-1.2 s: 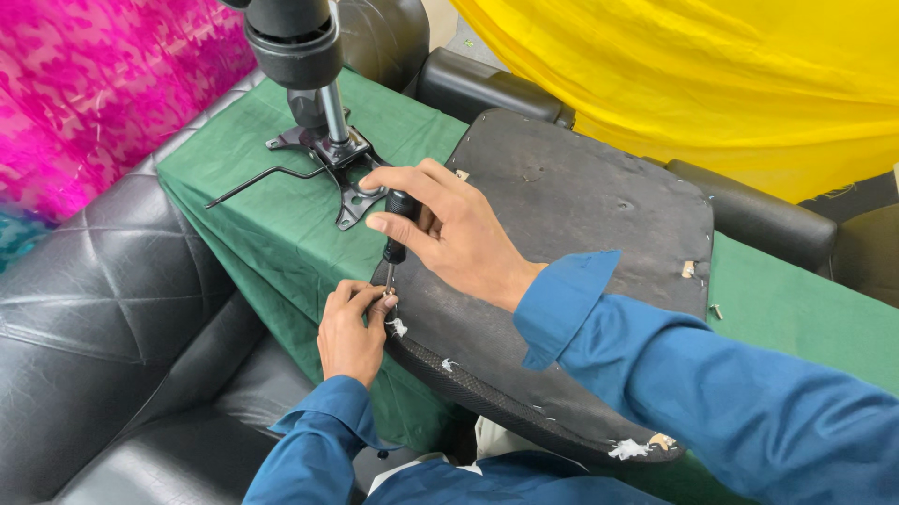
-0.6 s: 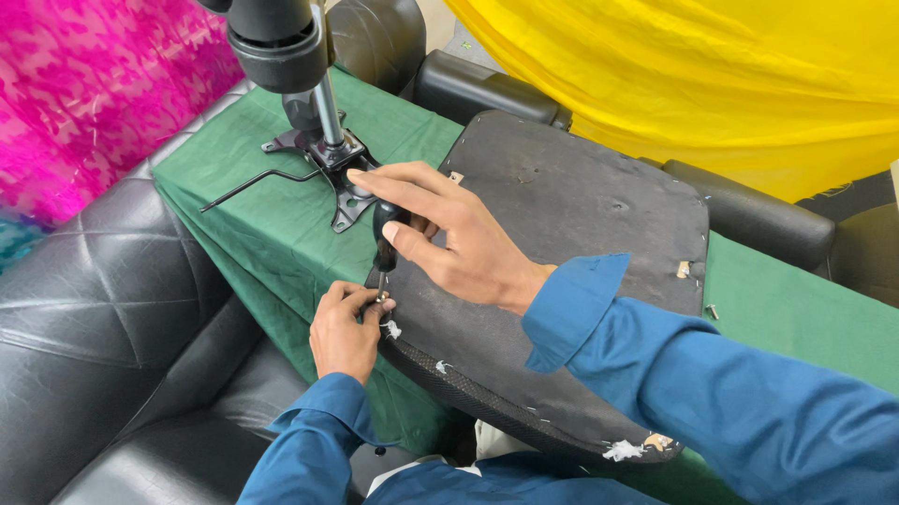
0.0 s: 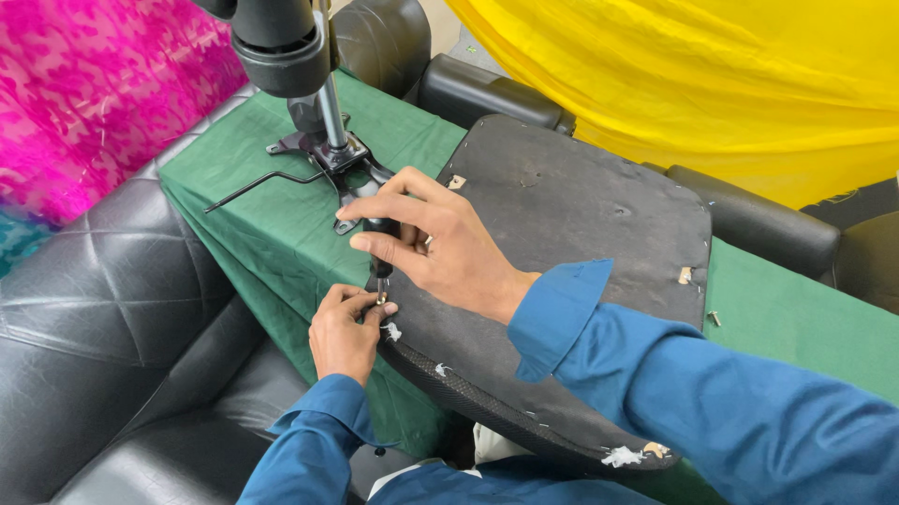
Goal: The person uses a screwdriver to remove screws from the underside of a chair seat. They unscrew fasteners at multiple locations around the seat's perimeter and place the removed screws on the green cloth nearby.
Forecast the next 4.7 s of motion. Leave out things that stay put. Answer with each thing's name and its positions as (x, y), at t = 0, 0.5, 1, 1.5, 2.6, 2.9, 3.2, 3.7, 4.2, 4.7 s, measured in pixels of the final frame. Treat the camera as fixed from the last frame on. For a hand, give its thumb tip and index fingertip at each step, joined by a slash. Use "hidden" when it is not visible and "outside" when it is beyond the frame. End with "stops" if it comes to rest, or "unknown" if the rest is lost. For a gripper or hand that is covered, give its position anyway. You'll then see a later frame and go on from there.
right hand: (363, 247)/(340, 211) (367, 241)/(338, 199) (380, 239)/(350, 198) (375, 236)/(347, 199) (371, 245)/(349, 203) (366, 247)/(347, 208) (380, 240)/(354, 191) (370, 239)/(343, 201) (368, 242)/(343, 206) (368, 241)/(347, 208)

